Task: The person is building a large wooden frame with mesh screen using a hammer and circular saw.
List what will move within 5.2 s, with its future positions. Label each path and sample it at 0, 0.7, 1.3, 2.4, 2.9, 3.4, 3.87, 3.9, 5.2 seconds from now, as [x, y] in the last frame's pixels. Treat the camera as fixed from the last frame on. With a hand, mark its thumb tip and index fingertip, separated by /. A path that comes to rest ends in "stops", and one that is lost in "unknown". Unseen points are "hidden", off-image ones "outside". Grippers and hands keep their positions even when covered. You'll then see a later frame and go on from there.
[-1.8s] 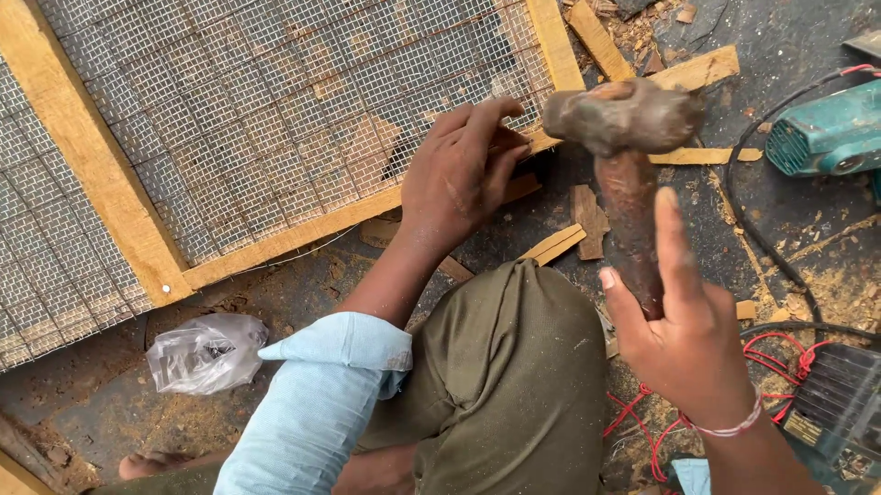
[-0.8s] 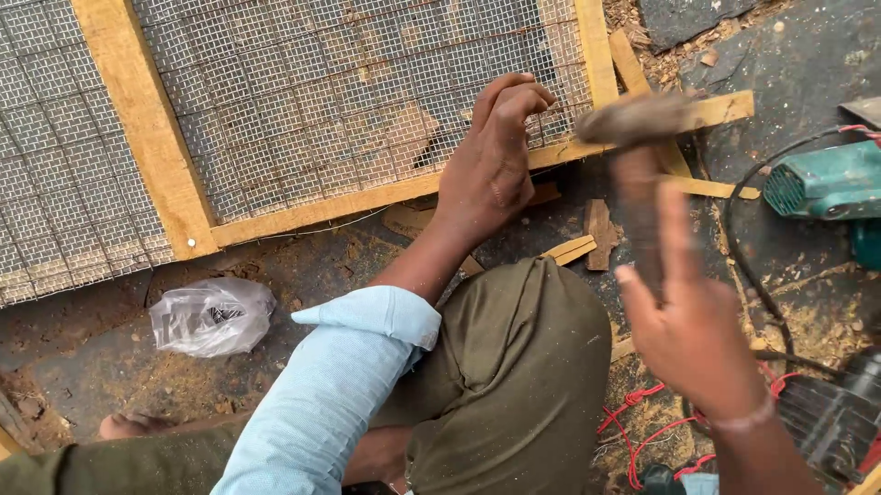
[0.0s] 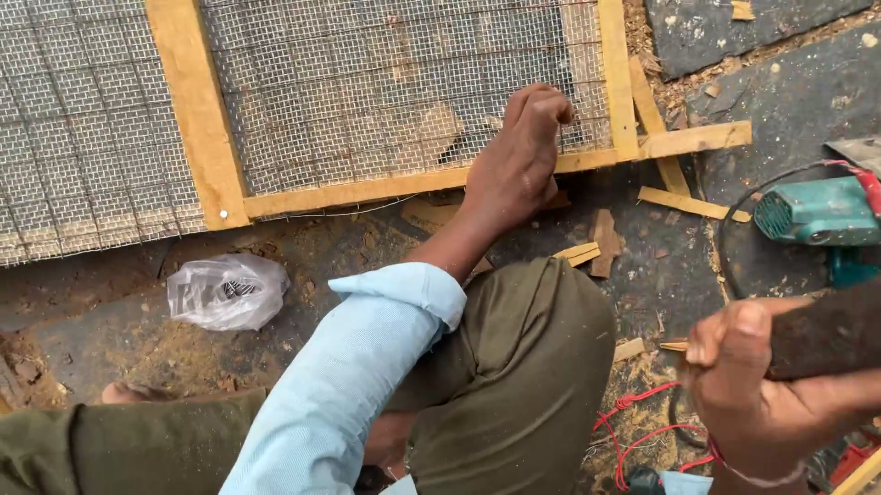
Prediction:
ball-peen hammer with dark wooden handle: [826, 334] [625, 192] [651, 198] [664, 192] [667, 190] [661, 196] [627, 148] [585, 147] [310, 181]
left hand: [532, 153]/[564, 115] [532, 145]/[551, 107] [259, 293]/[260, 292] [272, 287]/[273, 284] [389, 161]/[394, 126] [402, 163]/[405, 134] [415, 171]/[414, 145] [417, 175]/[416, 148] [451, 193]/[439, 165]
right hand: [699, 312]/[848, 267] [611, 267]/[654, 194] [624, 262]/[682, 192] [634, 258]/[697, 188] [641, 255]/[704, 190] [631, 257]/[694, 193] [619, 244]/[667, 169] [585, 249]/[621, 161] [369, 276]/[317, 176]

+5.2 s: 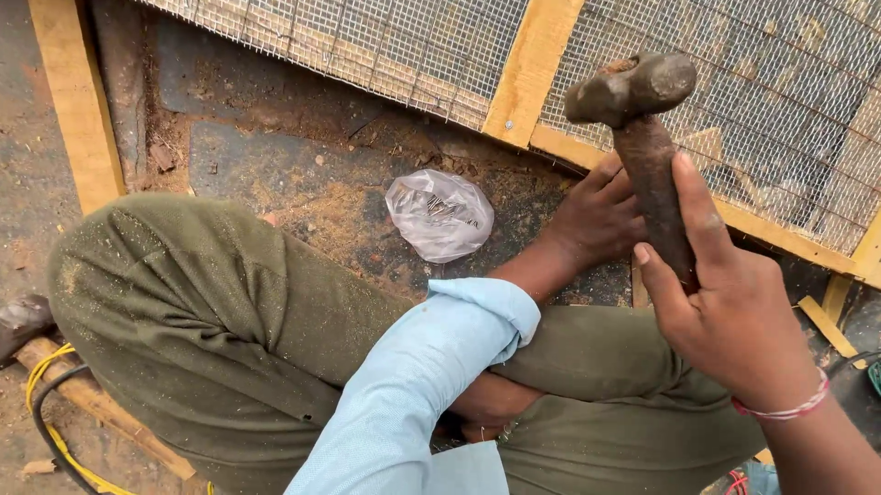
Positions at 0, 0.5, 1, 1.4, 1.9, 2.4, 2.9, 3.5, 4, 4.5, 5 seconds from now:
ball-peen hammer with dark wooden handle: [650, 158] [634, 168] [673, 165] [807, 210] [834, 354] [805, 339] [824, 295] [728, 237] [778, 233] [840, 324] [833, 346]
left hand: [657, 216]/[675, 190] [667, 205]/[678, 191] [670, 216]/[681, 186] [658, 199]/[687, 180] [651, 195]/[700, 184] [667, 200]/[693, 193] [668, 199]/[697, 189] [660, 192]/[678, 159] [664, 194]/[672, 162] [616, 222]/[645, 199] [606, 214]/[646, 208]
right hand: [636, 263]/[674, 158] [635, 267]/[673, 163] [687, 225]/[702, 119] [779, 286]/[818, 208] [803, 406]/[782, 439] [767, 396]/[832, 352] [763, 369]/[847, 306] [714, 318]/[759, 251] [747, 304]/[810, 240] [777, 368]/[782, 356] [779, 375]/[797, 361]

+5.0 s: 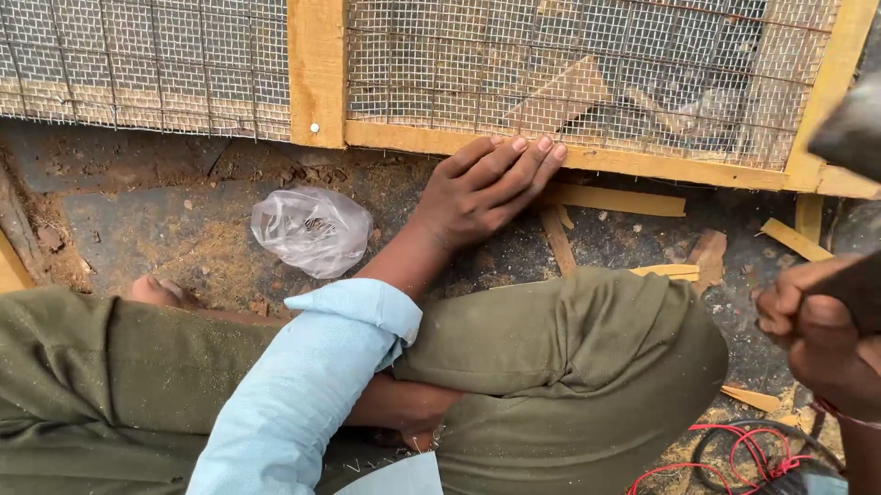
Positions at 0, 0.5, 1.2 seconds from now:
ball-peen hammer with dark wooden handle: [856, 254] [856, 256] [676, 162]
right hand: [792, 302]/[814, 280] [766, 295]/[771, 272] [689, 253]/[707, 168]

